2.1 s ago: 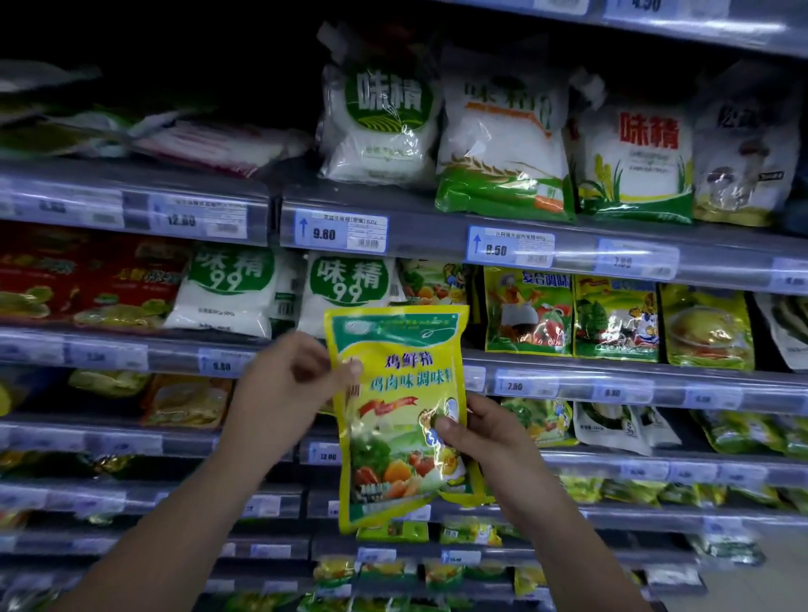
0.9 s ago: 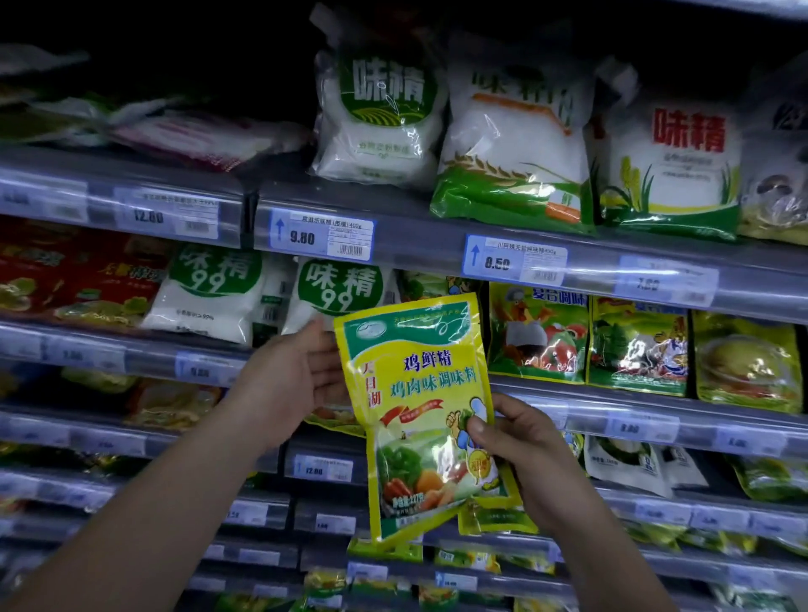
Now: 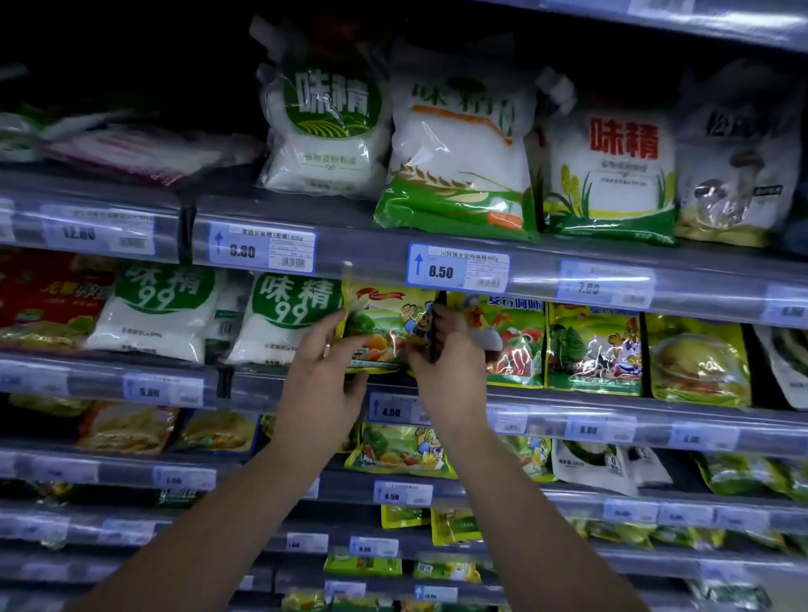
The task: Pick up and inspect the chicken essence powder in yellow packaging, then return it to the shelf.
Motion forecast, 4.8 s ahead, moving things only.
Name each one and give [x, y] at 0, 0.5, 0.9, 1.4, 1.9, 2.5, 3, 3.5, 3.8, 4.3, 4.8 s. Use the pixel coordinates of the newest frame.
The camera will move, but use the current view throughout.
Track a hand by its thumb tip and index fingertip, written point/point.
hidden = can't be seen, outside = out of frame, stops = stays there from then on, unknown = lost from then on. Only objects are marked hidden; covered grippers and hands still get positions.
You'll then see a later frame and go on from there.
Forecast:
yellow spouted pouch with red logo and rooster chef: [510, 331] [496, 331] [492, 334] [496, 334] [538, 386] [547, 465] [597, 446] [574, 432] [553, 431] [527, 348] [503, 332]
left hand: [362, 378]/[367, 341] [378, 376]/[383, 347] [511, 364]/[458, 318] [534, 362]/[479, 328] [542, 418]/[525, 389] [513, 396]/[503, 393] [592, 387]/[604, 338] [554, 372]/[562, 331] [499, 348]/[501, 335] [497, 360]/[485, 342] [488, 363]/[463, 301]
right hand: [410, 348]/[435, 305] [465, 357]/[461, 346] [538, 368]/[535, 350] [577, 371]/[575, 355] [574, 409]/[555, 401] [588, 464]/[605, 489] [620, 426]/[572, 419] [580, 406]/[553, 407] [574, 400]/[550, 407] [559, 395]/[563, 374] [507, 365]/[523, 338]

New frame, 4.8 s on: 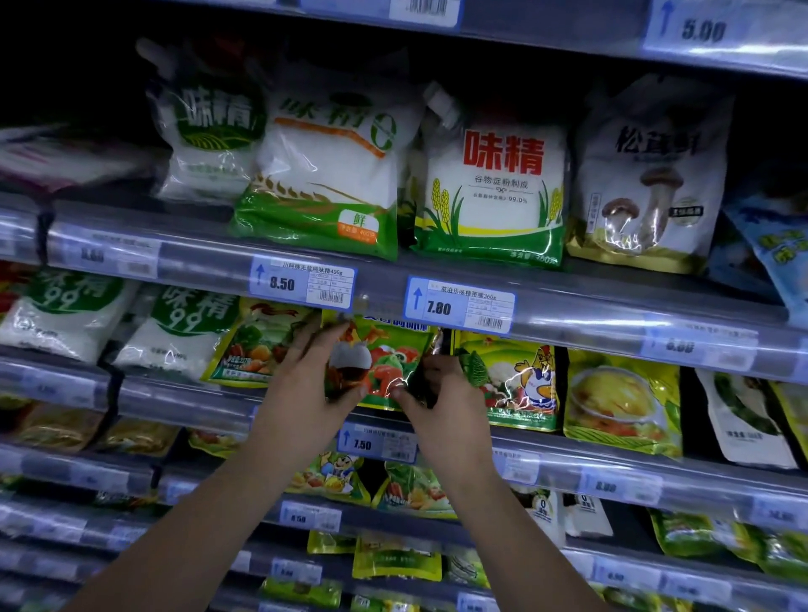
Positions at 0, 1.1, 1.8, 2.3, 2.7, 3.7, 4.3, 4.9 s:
yellow spouted pouch with green top and cartoon chicken: [508, 374] [507, 367] [513, 481] [537, 522] [566, 514] [494, 367] [486, 369] [497, 370]
left hand: [368, 383]/[349, 317] [508, 379]/[480, 374] [485, 508]/[484, 475] [514, 486]/[495, 455] [439, 403]/[454, 410] [477, 379]/[431, 323] [466, 419]/[471, 362] [635, 430]/[572, 371]
right hand: [394, 386]/[424, 360] [561, 400]/[569, 374] [551, 490]/[581, 511] [570, 498]/[551, 479] [608, 501]/[582, 480] [512, 398]/[544, 360] [519, 413]/[542, 383] [678, 426]/[685, 414]

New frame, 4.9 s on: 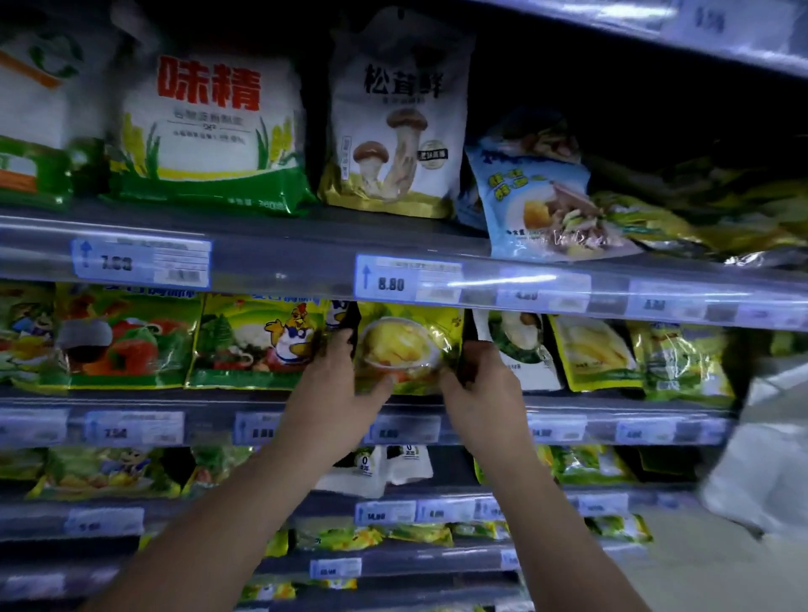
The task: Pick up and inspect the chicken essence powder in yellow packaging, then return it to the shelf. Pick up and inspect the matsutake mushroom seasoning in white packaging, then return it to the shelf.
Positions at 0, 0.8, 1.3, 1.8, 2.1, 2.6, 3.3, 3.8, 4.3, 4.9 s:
yellow spouted chicken essence pouch with soup bowl picture: [407, 338] [420, 396] [469, 450] [489, 469] [487, 468] [465, 424] [396, 338] [390, 337] [375, 338] [375, 338]
left hand: [398, 375]/[353, 325] [399, 427]/[402, 409] [424, 443]/[434, 453] [447, 398]/[455, 386] [435, 382]/[447, 381] [440, 413]/[430, 409] [405, 387]/[350, 320] [380, 385]/[350, 335] [528, 360]/[497, 359] [508, 366]/[515, 365]
right hand: [446, 367]/[457, 355] [466, 414]/[449, 407] [509, 448]/[486, 429] [527, 439]/[510, 442] [528, 428]/[507, 433] [511, 385]/[486, 398] [427, 360]/[456, 329] [428, 375]/[441, 341] [562, 396]/[555, 355] [586, 362]/[586, 357]

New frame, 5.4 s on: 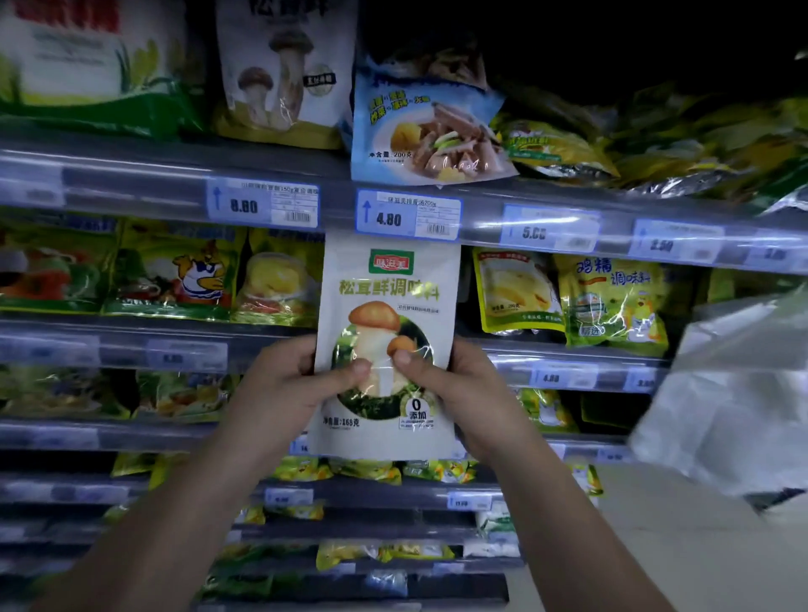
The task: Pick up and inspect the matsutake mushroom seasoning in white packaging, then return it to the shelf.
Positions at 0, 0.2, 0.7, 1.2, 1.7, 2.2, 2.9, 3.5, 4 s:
white matsutake mushroom seasoning pouch: [385, 343] [369, 372] [385, 426] [445, 436] [501, 414] [498, 392] [454, 313] [422, 273] [418, 275]
left hand: [365, 365]/[370, 344] [335, 395]/[351, 380] [357, 407]/[363, 379] [401, 334]/[416, 339] [425, 312]/[447, 321] [433, 312]/[447, 320] [436, 347]/[435, 338] [410, 298]/[389, 263] [399, 317]/[375, 270]
right hand: [401, 359]/[393, 340] [394, 387]/[380, 363] [420, 413]/[406, 409] [490, 350]/[467, 351] [521, 329]/[494, 336] [523, 312]/[502, 312] [457, 348]/[450, 329] [418, 292]/[454, 288] [434, 319]/[452, 296]

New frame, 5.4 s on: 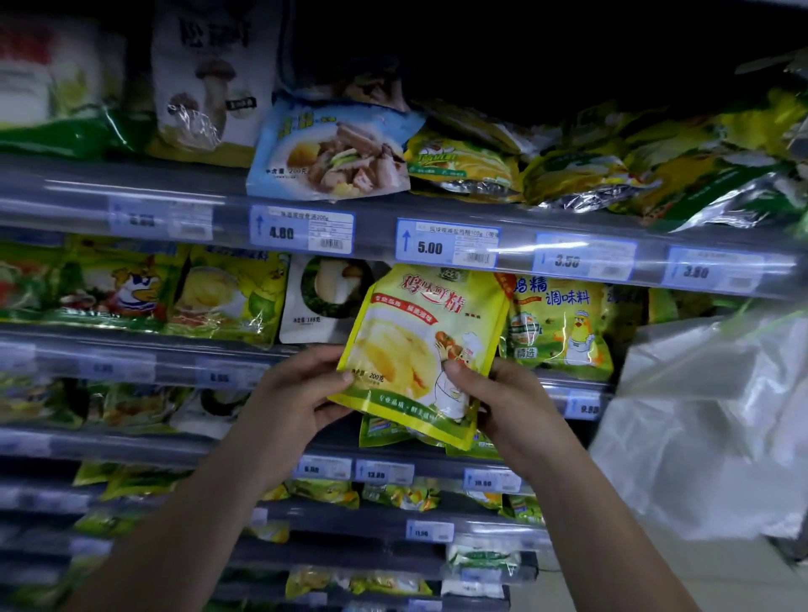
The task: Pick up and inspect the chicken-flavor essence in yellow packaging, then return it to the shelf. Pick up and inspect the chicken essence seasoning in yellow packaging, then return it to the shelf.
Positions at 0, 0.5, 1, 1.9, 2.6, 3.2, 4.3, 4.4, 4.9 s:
yellow spouted chicken-flavor essence pouch with red lettering: [423, 347] [411, 380] [395, 415] [408, 421] [441, 341] [434, 301] [415, 300] stops
flat yellow chicken essence packet with blue lettering: [558, 321] [558, 321] [558, 321] [558, 321] [558, 321] [558, 321] [547, 316] [547, 313] [513, 344]
left hand: [350, 374]/[362, 358] [376, 430]/[386, 424] [371, 369]/[380, 373] [377, 347]/[391, 344] [422, 375]/[421, 366] [419, 340]/[383, 281] [532, 346]/[504, 310] [549, 341]/[535, 326] [512, 355]/[509, 324]
right hand: [446, 371]/[438, 360] [462, 374]/[439, 375] [454, 364]/[425, 374] [494, 333]/[452, 338] [474, 374]/[475, 378] [456, 334]/[491, 316] [583, 348]/[602, 326] [580, 353]/[587, 345] [551, 353]/[555, 353]

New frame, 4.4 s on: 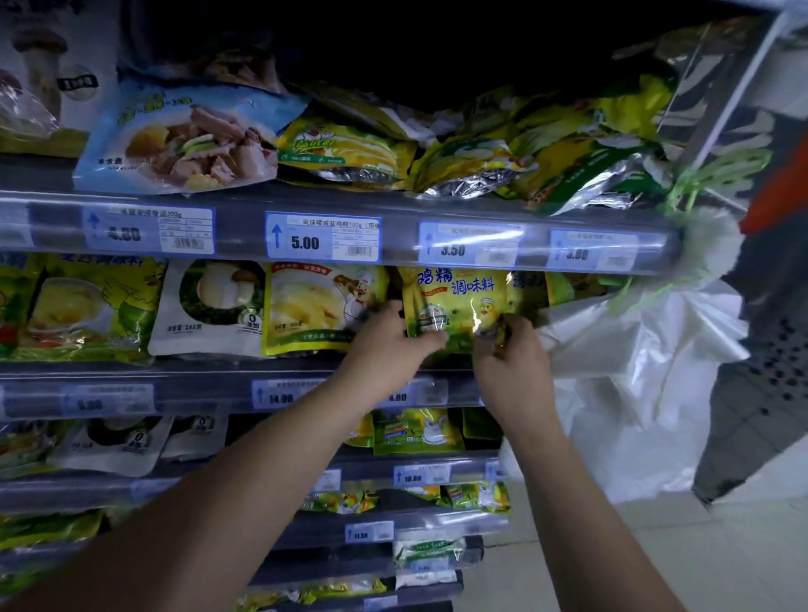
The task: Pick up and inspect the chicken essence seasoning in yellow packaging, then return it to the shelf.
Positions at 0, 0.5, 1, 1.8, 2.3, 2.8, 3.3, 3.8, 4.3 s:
flat yellow chicken essence packet with blue lettering: [457, 303] [423, 338] [373, 408] [421, 479] [489, 429] [518, 432] [484, 360] [456, 305] [442, 306]
left hand: [449, 332]/[435, 317] [409, 351]/[407, 318] [326, 495]/[335, 421] [388, 437]/[387, 411] [428, 391]/[434, 411] [412, 355]/[425, 360] [435, 386]/[434, 377] [414, 319]/[405, 292] [401, 332]/[383, 303]
right hand: [484, 341]/[493, 332] [448, 345]/[458, 343] [415, 413]/[427, 412] [477, 471]/[476, 426] [525, 409]/[511, 377] [545, 399]/[516, 367] [511, 351]/[506, 322] [472, 334]/[490, 303] [462, 335]/[478, 300]

